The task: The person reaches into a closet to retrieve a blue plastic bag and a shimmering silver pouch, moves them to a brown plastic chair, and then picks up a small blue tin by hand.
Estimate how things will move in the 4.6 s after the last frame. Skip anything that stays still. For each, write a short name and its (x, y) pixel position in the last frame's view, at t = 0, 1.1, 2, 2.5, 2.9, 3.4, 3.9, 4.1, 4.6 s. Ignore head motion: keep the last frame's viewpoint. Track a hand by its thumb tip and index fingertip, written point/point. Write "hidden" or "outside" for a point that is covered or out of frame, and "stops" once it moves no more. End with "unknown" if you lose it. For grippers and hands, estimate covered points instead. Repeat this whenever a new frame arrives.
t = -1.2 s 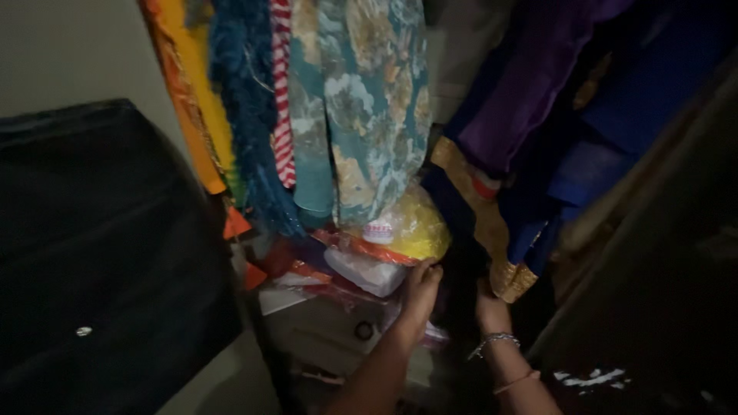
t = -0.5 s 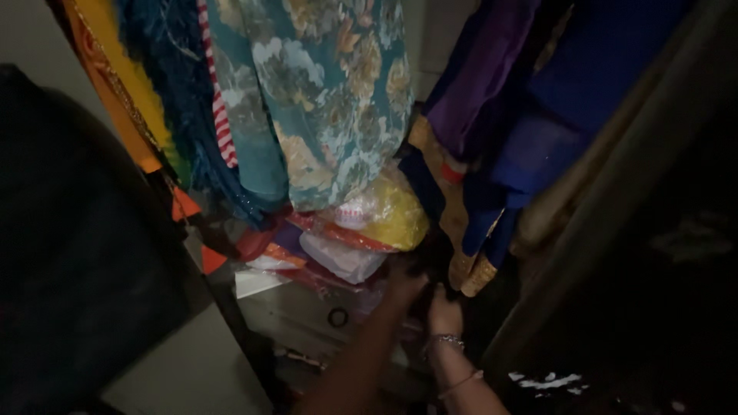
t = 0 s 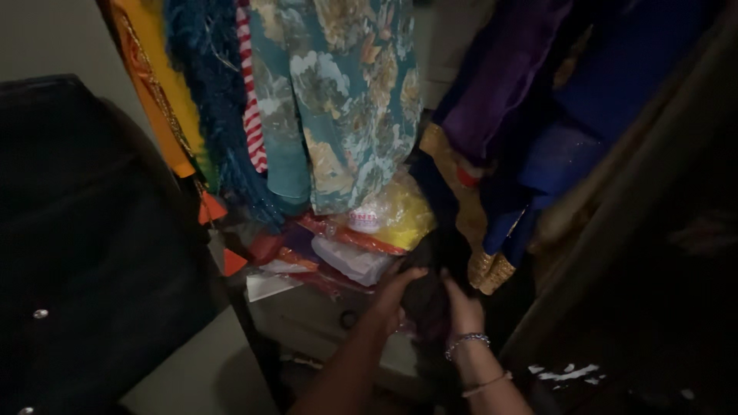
dark maroon cloth pouch: (426, 296) (395, 319) (388, 323) (379, 327) (353, 349) (305, 380) outside outside outside
left hand: (423, 270)/(421, 258) (400, 308)/(397, 289) (385, 277)/(387, 279) (357, 282)/(367, 280) (313, 298)/(339, 292) (259, 344)/(283, 346) outside outside outside
right hand: (445, 271)/(440, 283) (416, 293)/(446, 275) (393, 321)/(403, 292) (394, 311)/(387, 310) (368, 324)/(366, 326) (308, 350)/(309, 335) (194, 414)/(193, 406) outside outside

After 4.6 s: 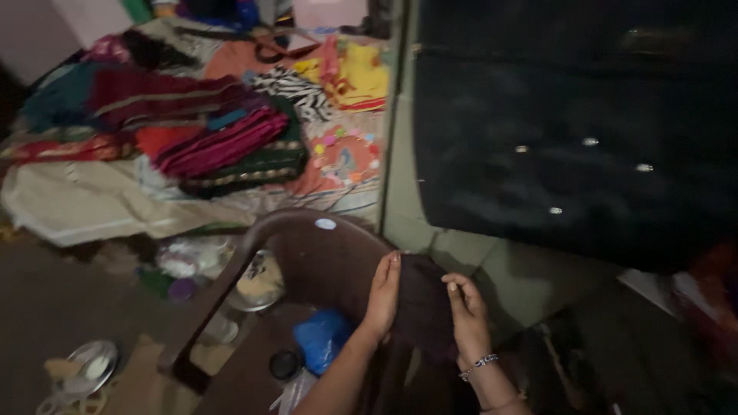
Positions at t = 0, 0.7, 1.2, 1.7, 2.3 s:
dark maroon cloth pouch: (423, 305) (335, 301) (325, 314) (334, 327) (334, 339)
left hand: (393, 256)/(406, 253) (330, 298)/(313, 272) (303, 303)/(301, 294) (310, 323)/(315, 323) (312, 332)/(319, 336)
right hand: (451, 282)/(442, 281) (348, 290)/(349, 272) (326, 331)/(332, 287) (332, 343)/(341, 309) (333, 350)/(340, 318)

